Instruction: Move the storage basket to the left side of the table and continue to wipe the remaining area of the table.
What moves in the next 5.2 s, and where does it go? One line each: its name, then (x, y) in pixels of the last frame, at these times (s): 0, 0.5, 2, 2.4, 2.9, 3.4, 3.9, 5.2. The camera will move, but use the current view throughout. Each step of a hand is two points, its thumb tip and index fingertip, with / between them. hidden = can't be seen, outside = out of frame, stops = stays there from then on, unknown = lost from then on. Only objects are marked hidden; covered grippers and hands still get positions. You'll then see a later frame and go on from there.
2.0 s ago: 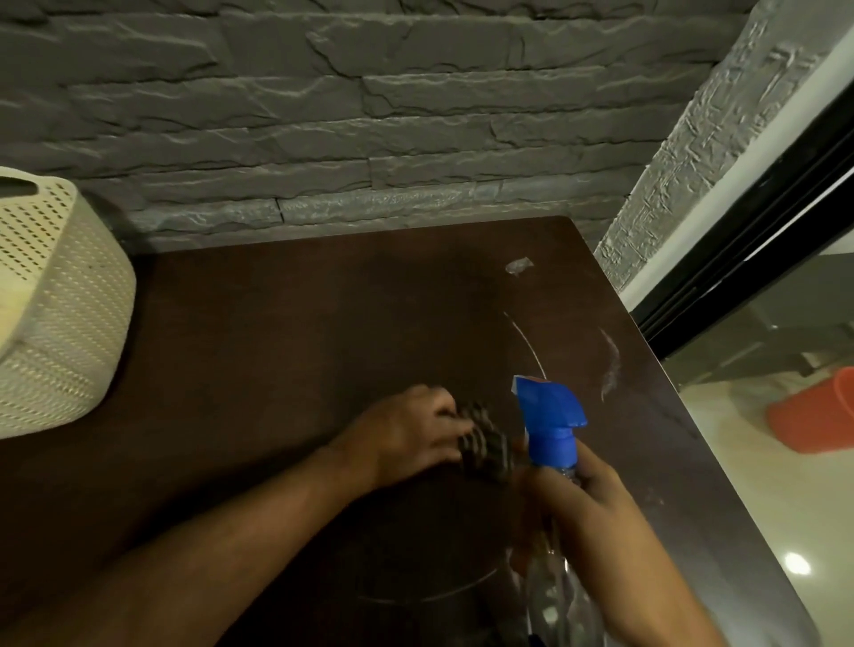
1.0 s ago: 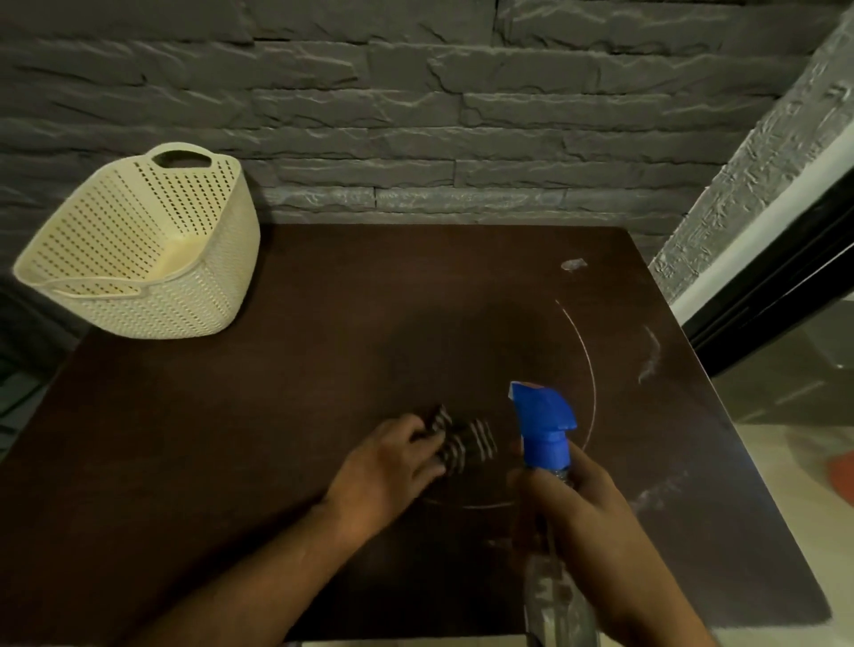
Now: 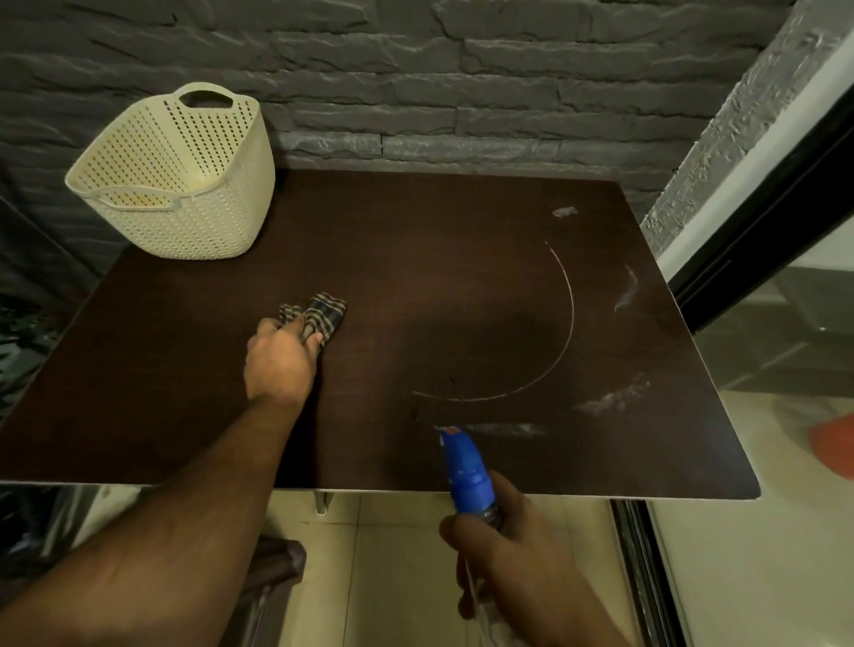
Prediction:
plaid cleaning rag: (318, 317) (332, 325) (404, 365) (446, 357) (558, 441) (502, 389) (409, 227) (402, 193)
clear spray bottle with blue nozzle: (483, 554) (557, 603) (590, 616) (612, 589) (675, 549) (665, 458) (560, 253) (631, 212)
left hand: (314, 333)/(298, 320) (327, 343)/(312, 329) (408, 392)/(398, 369) (453, 383)/(440, 361) (540, 460)/(542, 430) (472, 381)/(467, 364) (402, 237)/(392, 230) (396, 203)/(382, 195)
right hand: (436, 527)/(450, 489) (511, 556)/(518, 522) (543, 561)/(547, 532) (567, 539)/(573, 515) (625, 505)/(628, 485) (617, 425)/(620, 389) (528, 236)/(533, 220) (610, 180)/(612, 184)

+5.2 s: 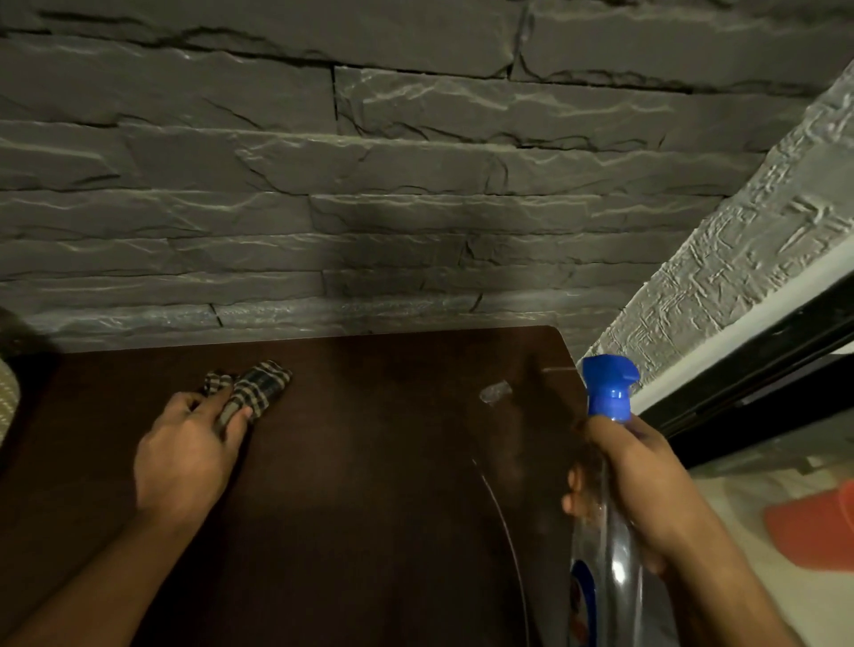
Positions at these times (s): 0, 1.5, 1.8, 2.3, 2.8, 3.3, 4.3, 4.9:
plaid cleaning rag: (251, 391) (514, 374) (490, 344) (566, 346) (545, 331) (589, 444) (514, 472) (583, 417)
clear spray bottle with blue nozzle: (606, 514) (653, 540) (663, 538) (697, 511) (720, 530) (719, 568) outside outside
left hand: (239, 415)/(217, 398) (501, 377)/(491, 355) (508, 366)/(493, 347) (570, 356)/(557, 340) (554, 351)/(539, 341) (587, 451)/(587, 421) (505, 485)/(494, 452) (571, 428)/(557, 402)
right hand: (564, 441)/(566, 437) (598, 500)/(605, 483) (623, 511)/(611, 471) (671, 513)/(645, 459) (684, 515)/(673, 468) (675, 547)/(673, 499) outside/(615, 618) outside/(657, 640)

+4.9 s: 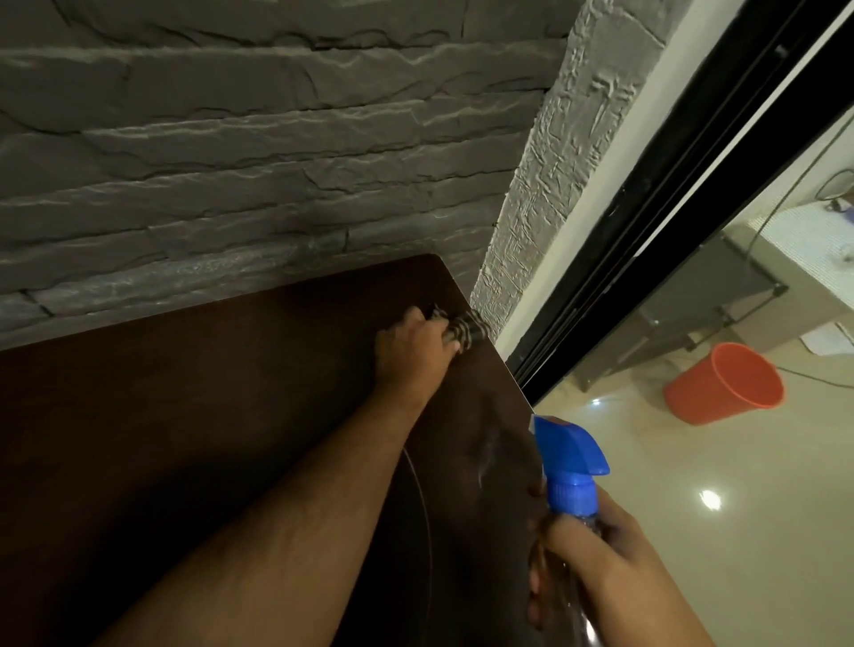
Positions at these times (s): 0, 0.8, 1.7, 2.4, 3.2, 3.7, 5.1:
plaid cleaning rag: (463, 328) (268, 391) (127, 644) (157, 562) (394, 391) (444, 354) (329, 564)
clear spray bottle with blue nozzle: (570, 547) (568, 638) outside outside outside (674, 646) outside
left hand: (453, 340)/(440, 321) (266, 411)/(243, 394) outside (154, 596)/(108, 586) (391, 406)/(371, 384) (469, 386)/(450, 368) (314, 619)/(290, 583)
right hand: (527, 568)/(508, 485) (507, 607)/(507, 548) outside outside outside/(560, 583) (628, 623)/(602, 575) outside

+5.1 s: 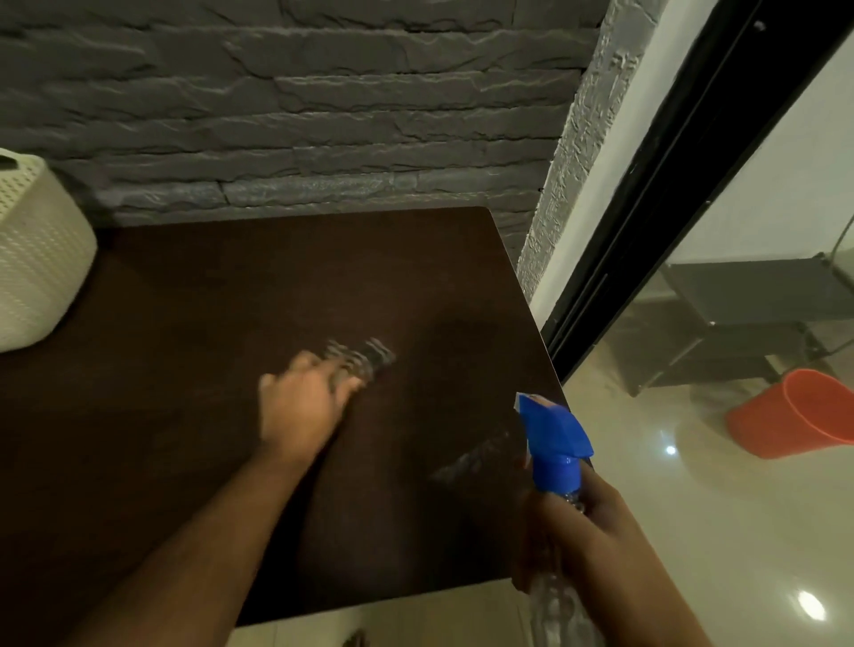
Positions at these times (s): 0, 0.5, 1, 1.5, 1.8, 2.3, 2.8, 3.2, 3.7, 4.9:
plaid cleaning rag: (359, 360) (305, 421) (173, 490) (173, 490) (174, 491) (227, 480) (400, 418) (469, 404) (542, 391) (350, 445)
clear spray bottle with blue nozzle: (559, 531) (524, 640) outside outside outside outside outside outside outside outside
left hand: (343, 383)/(333, 368) (300, 443)/(288, 426) (161, 518)/(138, 499) (160, 517)/(134, 496) (160, 519)/(131, 499) (222, 505)/(194, 488) (397, 435)/(373, 419) (454, 414)/(434, 393) (542, 404)/(524, 383) (336, 466)/(317, 442)
right hand: (524, 523)/(511, 471) (458, 604)/(465, 547) outside outside outside outside outside outside/(646, 632) outside/(673, 614) outside

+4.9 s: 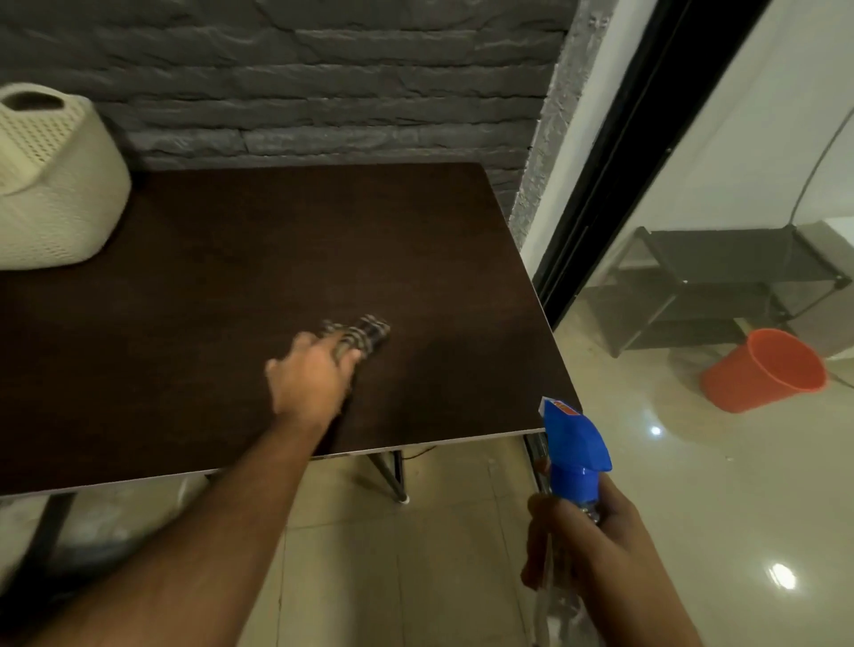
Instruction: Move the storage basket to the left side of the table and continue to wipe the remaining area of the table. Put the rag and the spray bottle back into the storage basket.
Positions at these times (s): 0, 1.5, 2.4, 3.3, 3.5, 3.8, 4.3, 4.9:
plaid cleaning rag: (360, 336) (110, 376) (97, 256) (256, 211) (165, 194) outside outside outside
clear spray bottle with blue nozzle: (568, 536) (152, 304) (150, 136) (436, 102) (354, 87) (166, 23) outside outside
left hand: (349, 349)/(332, 335) (84, 390)/(74, 376) (83, 248)/(89, 251) (248, 204)/(231, 211) (155, 188)/(136, 195) outside outside outside
right hand: (529, 515)/(526, 467) (118, 298)/(94, 235) (135, 109)/(147, 66) (410, 85)/(423, 68) (327, 88)/(336, 54) (145, 14)/(165, 6) outside outside

